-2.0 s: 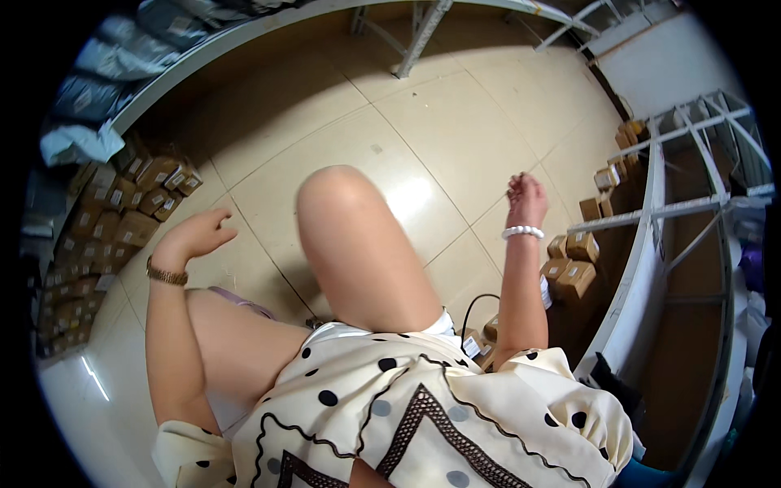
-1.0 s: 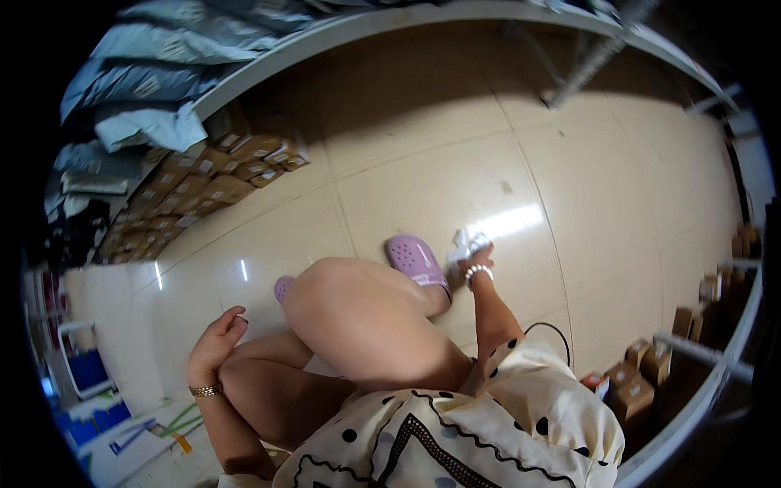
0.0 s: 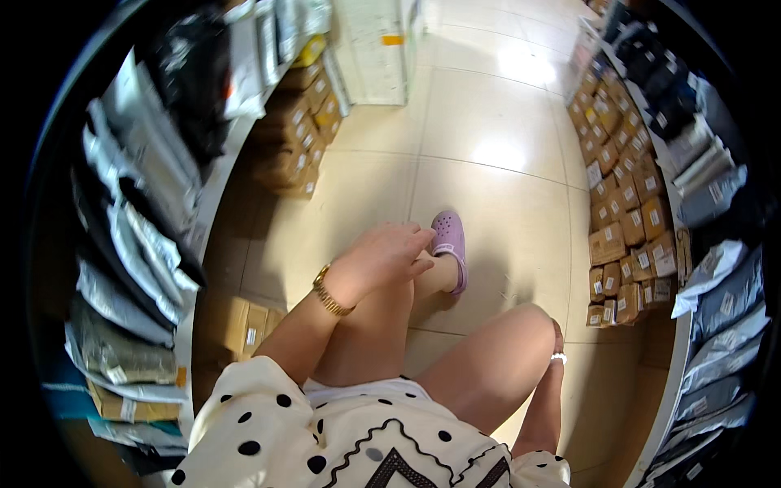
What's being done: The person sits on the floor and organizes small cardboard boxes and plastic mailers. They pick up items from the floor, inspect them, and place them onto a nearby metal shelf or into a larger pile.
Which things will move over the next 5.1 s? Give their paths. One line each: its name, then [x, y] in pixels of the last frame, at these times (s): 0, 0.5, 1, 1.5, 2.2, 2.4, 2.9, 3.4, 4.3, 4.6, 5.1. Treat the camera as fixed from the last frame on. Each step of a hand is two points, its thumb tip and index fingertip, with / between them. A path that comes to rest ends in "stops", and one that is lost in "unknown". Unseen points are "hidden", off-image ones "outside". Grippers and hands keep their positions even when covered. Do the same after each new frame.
small cardboard box with large shipping label: hidden hidden [278, 358] [278, 358] [278, 358] [278, 358] [279, 353] [277, 317] [257, 191] [263, 153] [271, 109]
left hand: [414, 261]/[418, 235] [271, 273]/[274, 262] [235, 303]/[230, 291] [288, 341]/[294, 335] [346, 391]/[337, 387] [356, 376]/[337, 381] [300, 366]/[268, 361] [302, 332]/[272, 329] [250, 196]/[279, 201] [274, 204]/[285, 210] [299, 228]/[294, 235]
right hand: [536, 321]/[535, 316] [538, 290]/[518, 296] [487, 259]/[477, 274] [475, 196]/[472, 213] [410, 170]/[410, 172] [403, 167]/[407, 180] [443, 179]/[439, 176] [383, 159]/[382, 159] [292, 214]/[284, 168] [277, 151]/[283, 162] [265, 103]/[277, 118]

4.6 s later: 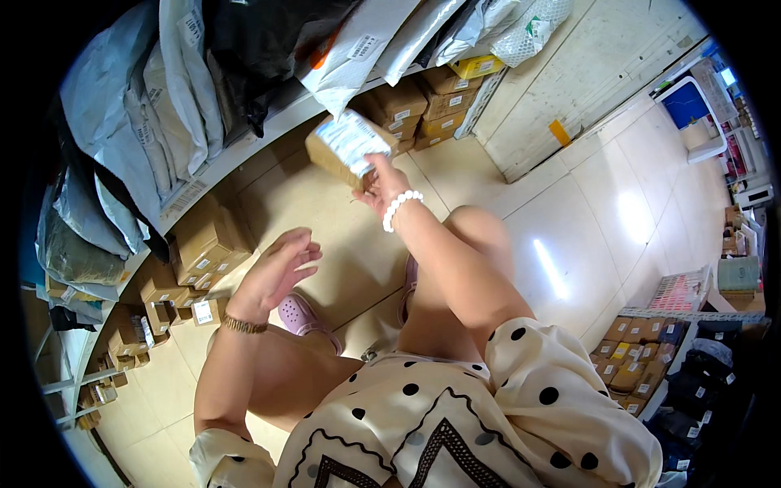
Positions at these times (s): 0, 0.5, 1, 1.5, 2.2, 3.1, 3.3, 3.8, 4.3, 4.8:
small cardboard box with large shipping label: [350, 146] [412, 92] [412, 98] hidden hidden [404, 92] stops
small cardboard box with white label: [209, 311] [209, 311] [209, 311] [209, 311] [206, 311] [264, 235] [295, 204] [361, 126] [351, 128] [351, 128]
left hand: [300, 234]/[311, 235] [310, 261]/[307, 250] [321, 279]/[315, 254] [228, 342]/[227, 346] [224, 304]/[220, 323] [247, 264]/[247, 205] [273, 261]/[275, 206] [313, 317]/[316, 281] [314, 309]/[313, 272] [194, 273]/[185, 277]
right hand: [366, 156]/[365, 164] [411, 82]/[412, 101] [424, 78]/[423, 97] [477, 100]/[469, 114] [448, 117]/[454, 128] [284, 237]/[288, 229] [317, 196]/[319, 202] [355, 128]/[366, 139] [381, 117]/[387, 143] [436, 129]/[437, 140]

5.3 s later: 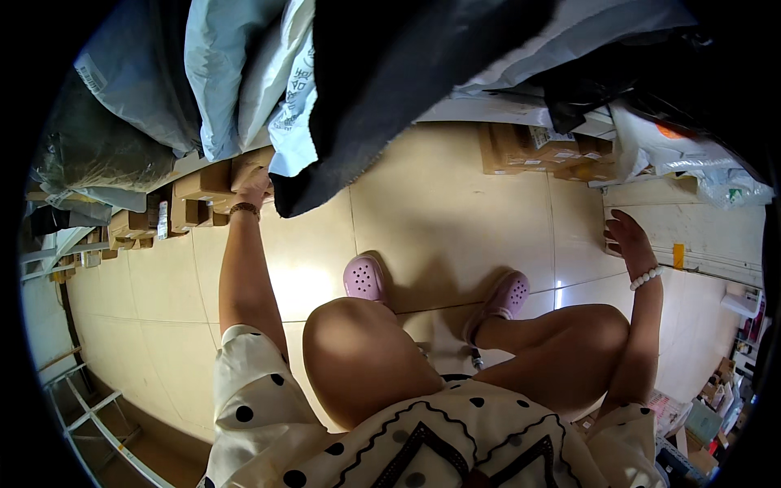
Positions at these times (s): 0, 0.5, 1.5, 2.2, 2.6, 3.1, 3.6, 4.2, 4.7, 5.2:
small cardboard box with white label: [552, 143] [552, 143] [552, 143] [552, 143] [552, 143] [564, 143] [554, 143] [570, 226] [566, 232] [546, 251]
stack of two larger cardboard boxes: [271, 177] [333, 165] [456, 145] [470, 143] [471, 139] [466, 133] stops
left hand: [277, 156]/[275, 157] [278, 153]/[292, 151] [445, 118]/[437, 126] [467, 125]/[450, 129] [464, 156]/[442, 133] [481, 337]/[484, 302] [461, 277]/[460, 237] [428, 249]/[421, 213] [426, 258]/[419, 225] [396, 272]/[387, 242]
right hand: [612, 225]/[610, 213] [611, 230]/[609, 219] [618, 271]/[618, 256] [610, 262]/[609, 248] [580, 220]/[578, 210] [543, 145]/[566, 144] [545, 132]/[569, 137] [573, 228]/[578, 222] [571, 240]/[577, 233] [543, 270]/[558, 264]

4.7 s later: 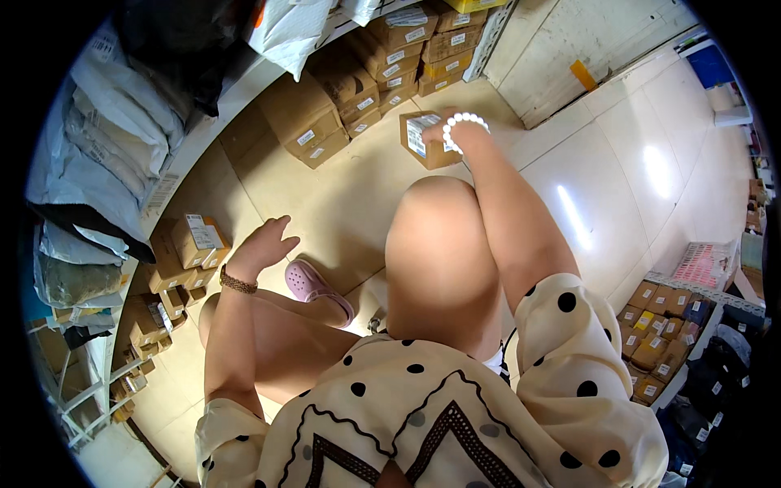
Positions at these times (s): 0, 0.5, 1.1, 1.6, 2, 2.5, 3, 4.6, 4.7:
small cardboard box with white label: [428, 138] [455, 166] [462, 171] stops
small brown cardboard box: [196, 239] [196, 239] [196, 239] [196, 239] [196, 239] [196, 246] [212, 227] [336, 79] [362, 67]
left hand: [296, 240]/[287, 218] [289, 262]/[279, 244] [326, 327]/[324, 304] [304, 343]/[302, 330] [278, 356]/[278, 349] [256, 356]/[253, 339] [253, 354]/[255, 346] [304, 339]/[303, 333] [304, 342]/[302, 335]
right hand: [428, 142]/[445, 132] [459, 185]/[473, 170] [471, 193]/[484, 188] [353, 137]/[359, 143] [197, 232]/[221, 220] [196, 261]/[189, 235] [207, 245]/[209, 211] [296, 116]/[285, 96] [287, 133]/[271, 116]

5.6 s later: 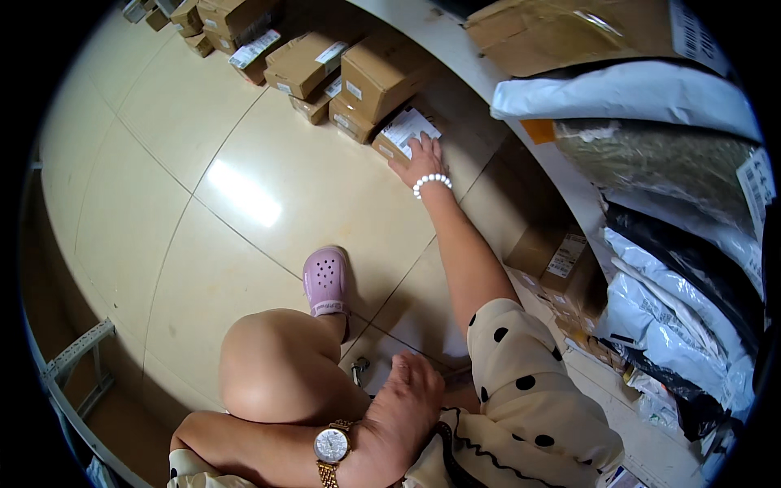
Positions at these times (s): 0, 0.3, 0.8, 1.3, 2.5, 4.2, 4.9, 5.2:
cardboard box with orange tape: [406, 134] [409, 129] [450, 181] [561, 316] [608, 332] [615, 334] stops
left hand: [419, 395]/[418, 377] [412, 393]/[406, 386] [410, 412]/[417, 400] [454, 365]/[465, 339] [616, 305]/[605, 286] [591, 323]/[582, 291] [526, 321]/[533, 308] [538, 315]/[545, 295]
right hand: [390, 163]/[409, 142] [386, 131]/[430, 127] [422, 195]/[456, 183] [534, 322]/[564, 300] [436, 393]/[438, 378] [555, 431]/[562, 412] [541, 320]/[536, 317] [550, 317]/[556, 317]

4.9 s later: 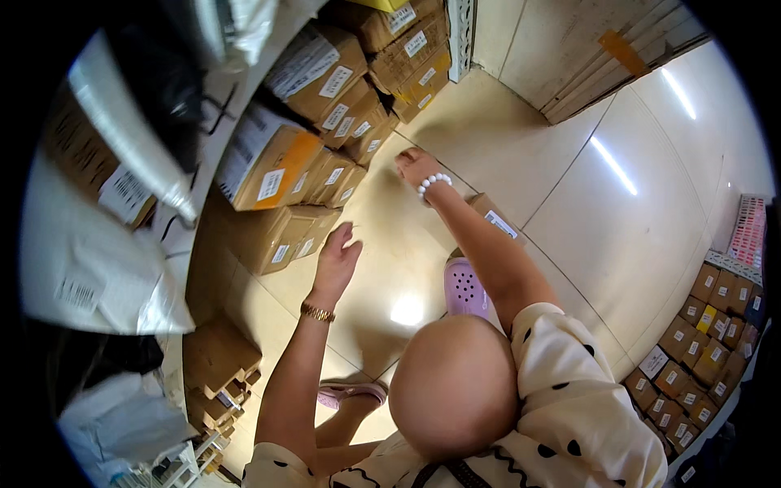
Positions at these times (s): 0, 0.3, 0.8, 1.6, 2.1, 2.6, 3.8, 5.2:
left hand: [359, 240]/[349, 220] [381, 179]/[359, 165] [372, 181]/[364, 175] [380, 177]/[365, 167] [375, 174]/[351, 164] [337, 222]/[326, 216] [345, 258]/[349, 251] [271, 266]/[287, 250]
right hand: [401, 159]/[401, 161] [392, 145]/[402, 122] [384, 131]/[391, 109] [391, 138]/[398, 115] [398, 138]/[400, 118] [365, 195]/[360, 173] [371, 240]/[372, 211] [353, 261]/[344, 242]

